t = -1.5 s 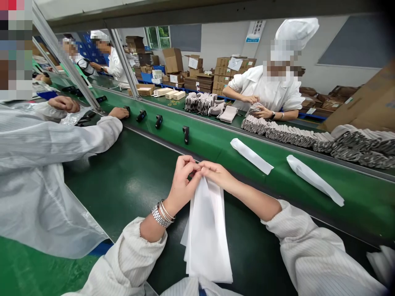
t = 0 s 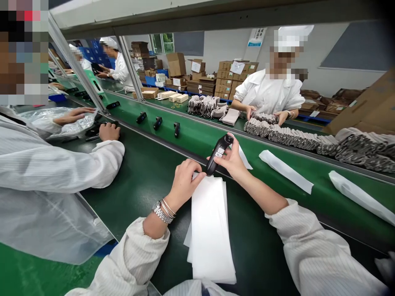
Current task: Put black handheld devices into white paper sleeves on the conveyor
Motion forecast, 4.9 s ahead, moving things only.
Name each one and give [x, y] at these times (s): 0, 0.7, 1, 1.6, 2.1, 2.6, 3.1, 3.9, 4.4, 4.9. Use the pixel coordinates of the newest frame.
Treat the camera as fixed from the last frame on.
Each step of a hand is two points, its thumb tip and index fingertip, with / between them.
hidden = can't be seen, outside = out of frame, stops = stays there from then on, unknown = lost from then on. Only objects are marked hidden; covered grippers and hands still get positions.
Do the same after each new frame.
black handheld device: [218, 154] [222, 152] [206, 164] hidden hidden hidden hidden hidden hidden hidden
black handheld device: [177, 129] [177, 129] [177, 129] [177, 129] [205, 136] [216, 152] hidden hidden hidden hidden
black handheld device: [157, 123] [157, 123] [157, 123] [157, 123] [157, 123] [157, 123] [157, 123] [157, 123] [203, 137] [213, 152]
white paper sleeve: [210, 228] [213, 226] [215, 226] [234, 154] [294, 175] stops
white paper sleeve: hidden hidden hidden [211, 229] [211, 229] [211, 227] [209, 220] [247, 160] [338, 190] [338, 190]
left hand: [203, 174]/[200, 174] [205, 176]/[203, 177] [206, 173]/[205, 175] [200, 175]/[199, 178] [201, 172]/[201, 176] [206, 176]/[207, 178] [197, 165]/[196, 168] [199, 172]/[200, 175] [201, 172]/[203, 176] [206, 176]/[205, 178]
right hand: [215, 158]/[228, 134] [216, 155]/[232, 130] [208, 163]/[202, 158] [226, 137]/[224, 138] [208, 140]/[209, 133] [210, 157]/[224, 132] [202, 176]/[206, 177] [238, 124]/[243, 134] [203, 143]/[205, 136] [212, 158]/[223, 132]

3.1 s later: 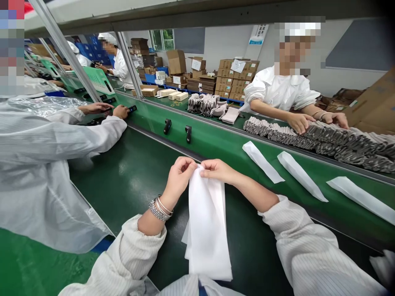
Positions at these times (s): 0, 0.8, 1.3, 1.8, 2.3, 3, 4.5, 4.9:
black handheld device: [188, 133] [188, 133] [201, 135] [209, 149] hidden hidden hidden hidden
black handheld device: [167, 126] [167, 126] [167, 126] [167, 126] [167, 126] [200, 136] hidden hidden
white paper sleeve: [207, 218] [245, 158] [355, 194] stops
white paper sleeve: hidden [207, 222] [207, 221] [208, 224] [207, 210] [356, 190] stops
white paper sleeve: hidden hidden hidden hidden hidden [208, 225] [221, 145] [286, 168]
left hand: [195, 163]/[195, 167] [198, 171]/[198, 174] [200, 171]/[201, 174] [204, 174]/[203, 176] [192, 163]/[192, 167] [198, 172]/[201, 175] [193, 165]/[194, 169] [192, 167]/[193, 171]
right hand: [200, 175]/[204, 176] [237, 123]/[242, 133] [202, 142]/[204, 135] [210, 157]/[222, 130] [203, 163]/[199, 167] [200, 141]/[201, 135] [216, 140]/[213, 138] [210, 163]/[206, 164]

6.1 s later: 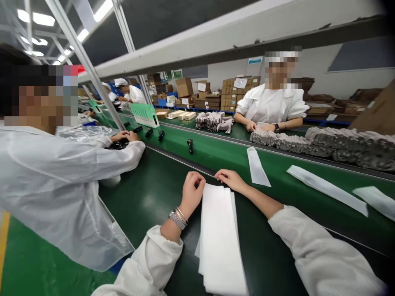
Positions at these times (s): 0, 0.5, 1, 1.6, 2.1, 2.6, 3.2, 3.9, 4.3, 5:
black handheld device: [190, 146] [190, 146] [190, 146] [190, 146] [215, 153] [215, 167] [210, 173] hidden hidden hidden
black handheld device: [161, 136] [161, 136] [161, 136] [161, 136] [161, 136] [161, 136] [161, 136] [161, 136] [161, 136] [212, 158]
white paper sleeve: [221, 237] [221, 237] [221, 237] [221, 237] [221, 237] [218, 235] [216, 233] [243, 161] [263, 167] [263, 167]
left hand: [203, 180]/[205, 183] [205, 179]/[205, 180] [207, 177]/[206, 178] [208, 184]/[208, 188] [209, 182]/[211, 186] [213, 186]/[214, 186] [212, 183]/[212, 185] [211, 186]/[208, 186] [212, 184]/[212, 190] [212, 183]/[212, 187]
right hand: [220, 177]/[216, 178] [220, 175]/[216, 175] [220, 173]/[216, 174] [216, 167]/[215, 164] [215, 154]/[219, 146] [215, 173]/[223, 153] [214, 174]/[211, 166] [240, 143]/[240, 146] [198, 158]/[196, 148] [228, 159]/[225, 152]

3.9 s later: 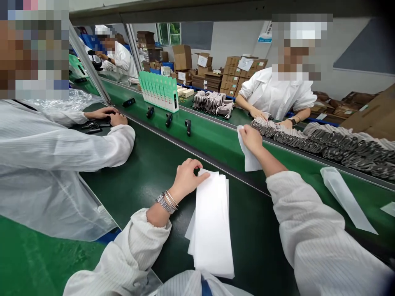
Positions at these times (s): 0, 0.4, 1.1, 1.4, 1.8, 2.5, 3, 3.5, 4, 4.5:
black handheld device: [188, 127] [188, 127] [219, 141] [236, 141] [220, 164] hidden hidden hidden hidden hidden
black handheld device: [169, 119] [169, 119] [169, 119] [169, 119] [169, 119] [169, 119] [202, 135] [226, 153] hidden hidden
white paper sleeve: [248, 150] [274, 159] stops
white paper sleeve: [212, 224] [212, 224] [213, 220] [214, 221] [215, 221] [236, 156] [305, 181] stops
white paper sleeve: hidden hidden hidden hidden hidden [212, 225] [212, 225] [214, 222] [213, 212] [230, 147]
left hand: [205, 172]/[202, 172] [207, 170]/[206, 176] [208, 170]/[208, 173] [209, 172]/[206, 173] [210, 171]/[208, 172] [206, 171]/[202, 178] [207, 171]/[208, 175] [212, 174]/[207, 175] [203, 163]/[201, 167] [207, 170]/[203, 177]
right hand: [240, 130]/[240, 133] [192, 141]/[191, 130] [224, 145]/[222, 138] [224, 147]/[239, 124] [214, 158]/[207, 153] [223, 136]/[221, 133] [206, 136]/[205, 133] [216, 160]/[227, 133] [207, 168]/[207, 173] [221, 131]/[219, 129]

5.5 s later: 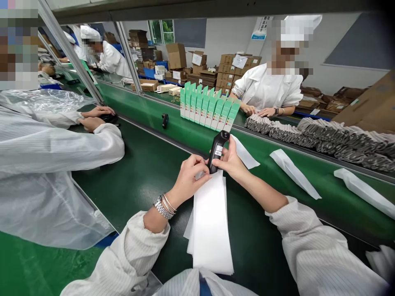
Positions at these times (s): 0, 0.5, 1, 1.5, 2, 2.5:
black handheld device: [165, 121] [165, 121] [165, 121] [172, 126] [190, 136] [210, 119]
white paper sleeve: [211, 222] [214, 181] [218, 148] stops
left hand: [210, 175]/[208, 176] [196, 161]/[196, 164] [204, 173]/[201, 177] [207, 173]/[203, 178] [203, 171]/[203, 175] [206, 172]/[205, 174]
right hand: [213, 161]/[225, 133] [209, 152]/[211, 157] [202, 135]/[199, 126] [181, 135]/[181, 131] [198, 141]/[199, 135] [204, 133]/[205, 129]

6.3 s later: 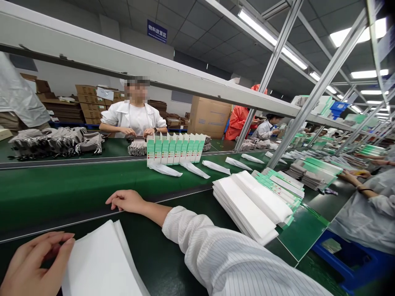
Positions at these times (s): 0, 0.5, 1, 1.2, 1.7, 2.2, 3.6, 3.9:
right hand: [113, 203]/[106, 205] [113, 202]/[106, 205] [113, 203]/[107, 206] [115, 206]/[109, 210] [95, 216]/[91, 221] stops

